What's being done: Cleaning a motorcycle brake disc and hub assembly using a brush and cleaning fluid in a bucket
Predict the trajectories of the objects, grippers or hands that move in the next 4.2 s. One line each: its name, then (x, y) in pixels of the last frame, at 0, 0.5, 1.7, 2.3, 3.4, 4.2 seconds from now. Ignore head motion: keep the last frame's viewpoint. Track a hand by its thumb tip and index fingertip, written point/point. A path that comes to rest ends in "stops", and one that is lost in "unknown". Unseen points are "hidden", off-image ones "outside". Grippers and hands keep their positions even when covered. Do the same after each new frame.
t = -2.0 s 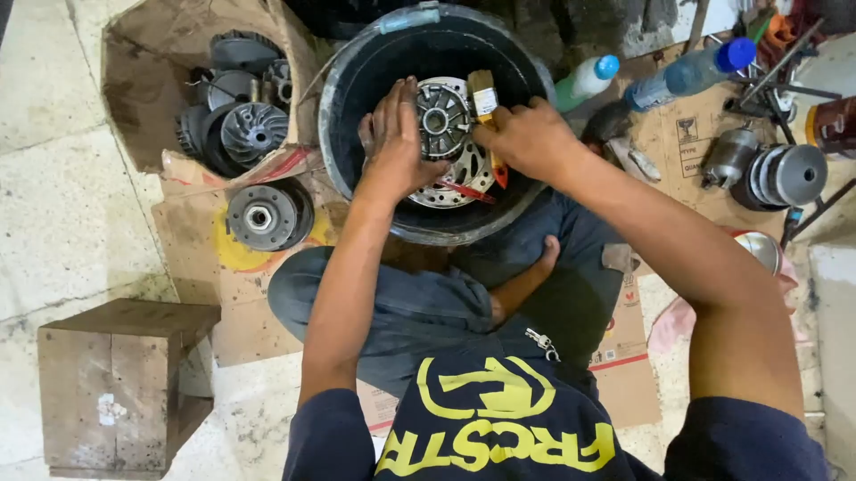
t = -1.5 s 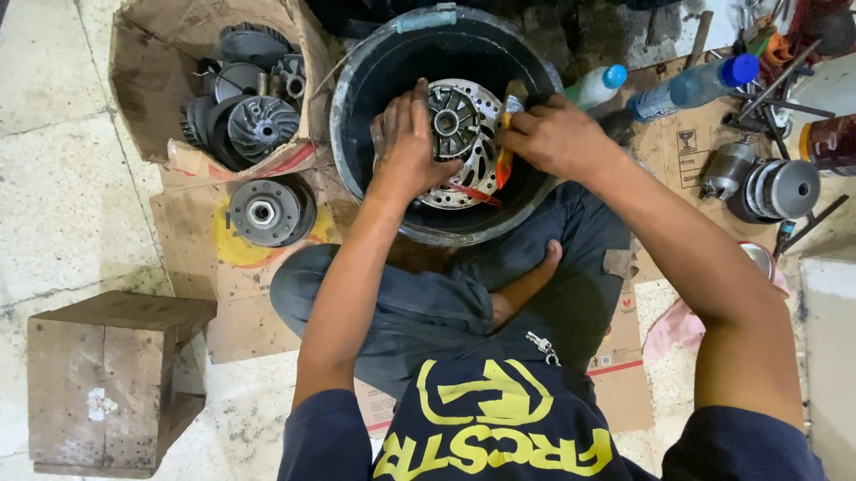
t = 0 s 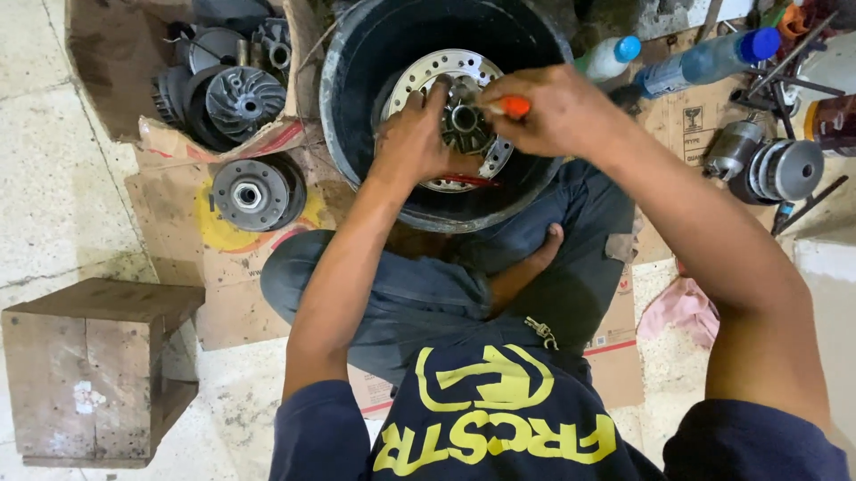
paintbrush with orange-tipped handle: (495, 104) (493, 96) (500, 82) (485, 97) (475, 76) (488, 82)
left hand: (482, 171)/(445, 80) (483, 166)/(440, 79) (473, 172)/(445, 83) (471, 168)/(445, 73) (464, 174)/(431, 81) (459, 169)/(429, 77)
right hand: (494, 111)/(484, 101) (495, 105)/(485, 96) (495, 106)/(484, 93) (474, 102)/(463, 89) (458, 79)/(461, 71) (472, 82)/(478, 72)

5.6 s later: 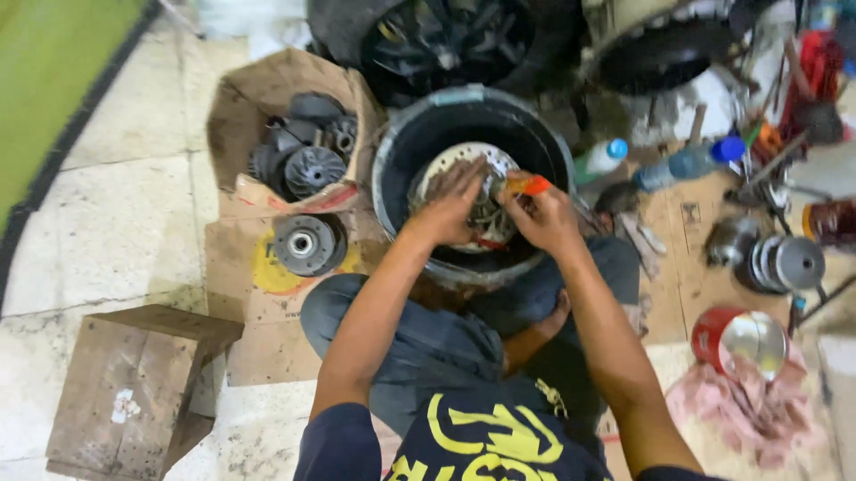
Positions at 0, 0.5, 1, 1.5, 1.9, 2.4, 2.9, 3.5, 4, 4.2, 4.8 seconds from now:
paintbrush with orange-tipped handle: (518, 186) (515, 190) (527, 207) (511, 164) (500, 154) (497, 162) (512, 187) (506, 171) (512, 156) (509, 162) (522, 151)
round ribbed metal hub: (481, 210) (483, 203) (494, 225) (484, 203) (481, 200) (482, 199) (483, 197) (482, 198) (481, 195) (483, 194) (477, 190)
left hand: (479, 237)/(486, 171) (483, 236)/(490, 177) (491, 251)/(494, 193) (485, 240)/(486, 164) (483, 240)/(476, 166) (491, 234)/(477, 163) (496, 228)/(480, 163) (505, 228)/(470, 168) (503, 223)/(470, 165) (501, 219)/(470, 167) (504, 218)/(459, 163)
right hand: (509, 197)/(511, 186) (497, 203)/(509, 181) (522, 219)/(528, 204) (505, 171)/(507, 161) (496, 159)/(508, 168) (487, 168)/(501, 165) (502, 191)/(512, 184) (498, 171)/(508, 165) (499, 154)/(510, 154) (496, 162)/(505, 161) (503, 154)/(510, 143)

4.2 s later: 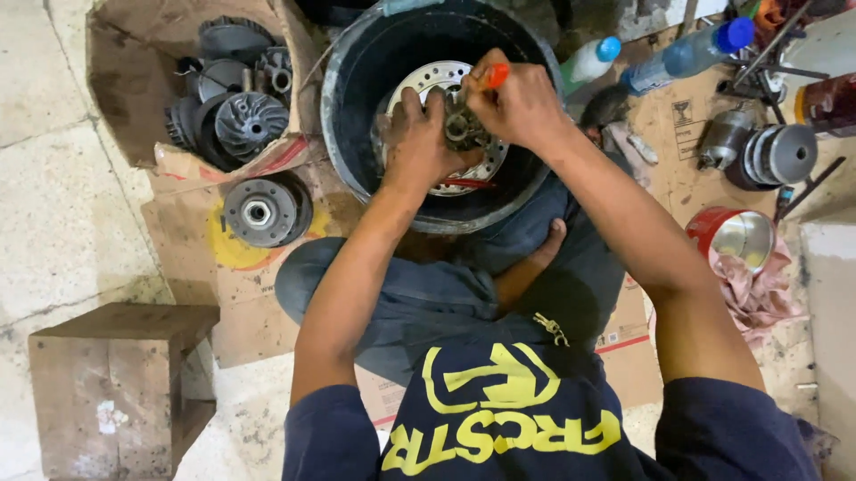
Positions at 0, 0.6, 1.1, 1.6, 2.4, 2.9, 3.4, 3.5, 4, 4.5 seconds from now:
paintbrush with orange-tipped handle: (484, 83) (501, 69) (498, 136) (499, 139) (490, 120) (502, 95) (500, 82) (486, 94) (477, 88) (467, 104)
left hand: (480, 154)/(436, 94) (484, 153)/(422, 90) (445, 164)/(441, 98) (450, 167)/(446, 97) (473, 167)/(433, 94) (470, 172)/(448, 79) (466, 174)/(444, 88) (466, 173)/(444, 90) (463, 177)/(445, 87) (467, 170)/(442, 92)
right hand: (468, 85)/(479, 83) (477, 75)/(486, 59) (492, 137)/(497, 133) (496, 140)/(503, 142) (485, 120)/(482, 122) (481, 111)/(480, 99) (483, 94)/(491, 84) (469, 106)/(487, 94) (466, 99)/(473, 94) (459, 114)/(466, 108)

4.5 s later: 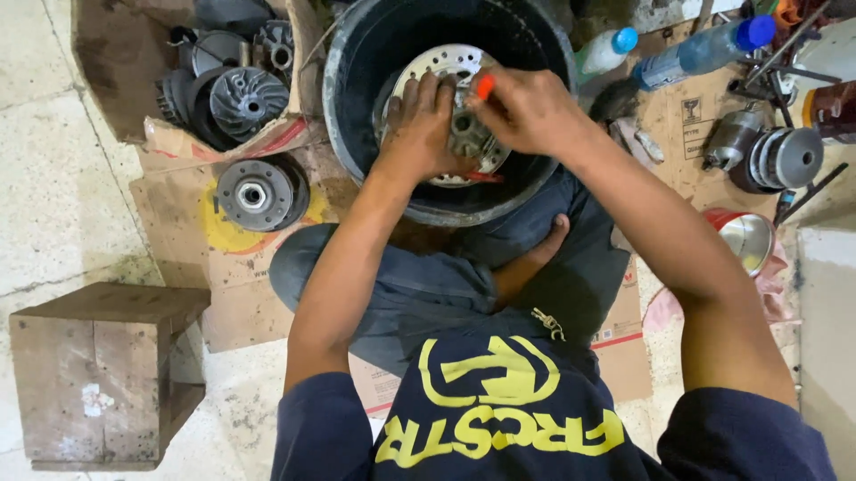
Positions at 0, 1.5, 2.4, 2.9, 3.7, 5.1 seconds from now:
paintbrush with orange-tipped handle: (479, 92) (515, 88) (495, 110) (496, 107) (491, 115) (503, 90)
left hand: (474, 162)/(452, 79) (479, 163)/(457, 83) (485, 161)/(451, 88) (490, 156)/(449, 81) (484, 162)/(446, 84) (421, 137)/(440, 98)
right hand: (470, 102)/(478, 97) (497, 98)/(502, 76) (491, 124)/(486, 103) (484, 120)/(483, 111) (483, 118)/(478, 116) (487, 95)/(486, 94)

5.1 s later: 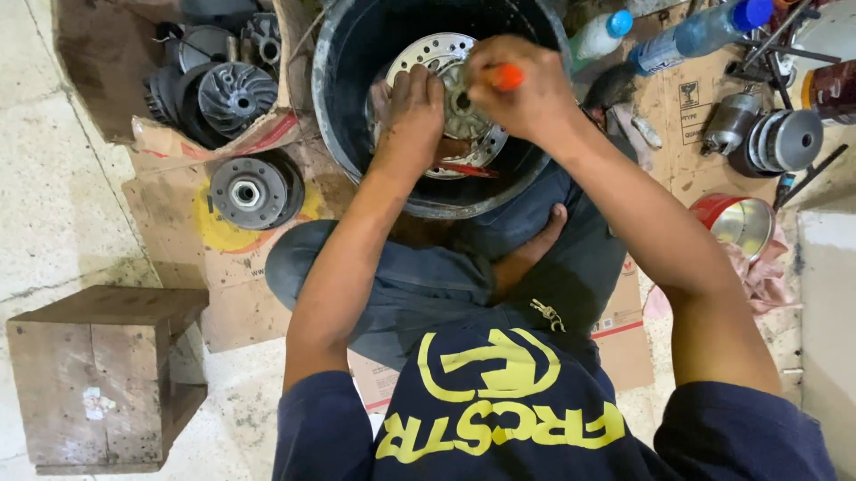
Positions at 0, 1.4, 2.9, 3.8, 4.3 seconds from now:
paintbrush with orange-tipped handle: (495, 79) (469, 100) (487, 99) (509, 86) (501, 92)
left hand: (412, 129)/(431, 89) (463, 145)/(445, 64) (472, 147)/(427, 81) (467, 155)/(463, 84) (481, 142)/(453, 75)
right hand: (478, 84)/(477, 84) (478, 120)/(481, 119) (474, 109)/(496, 112) (494, 87)/(505, 74) (486, 97)/(498, 89)

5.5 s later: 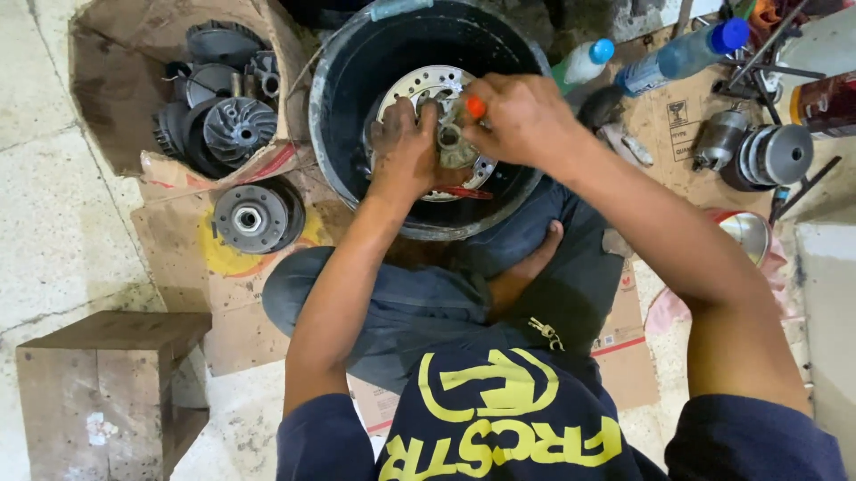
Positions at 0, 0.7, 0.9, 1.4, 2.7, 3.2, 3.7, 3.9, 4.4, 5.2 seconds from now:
paintbrush with orange-tipped handle: (468, 108) (481, 124) (475, 116) (473, 107) (481, 117) (478, 138) (478, 134) (507, 110) (525, 133) (499, 94)
left hand: (470, 172)/(429, 107) (460, 158)/(419, 109) (470, 163)/(417, 115) (474, 161)/(416, 116) (471, 163)/(429, 100) (464, 178)/(438, 92) (461, 162)/(424, 98) (463, 164)/(423, 96) (463, 160)/(423, 100) (457, 174)/(427, 89)
right hand: (474, 117)/(476, 108) (474, 134)/(475, 132) (461, 127)/(476, 127) (459, 116)/(486, 112) (465, 120)/(484, 123) (464, 140)/(478, 144) (456, 140)/(460, 140) (488, 111)/(481, 111) (504, 134)/(505, 127) (500, 124)/(496, 94)

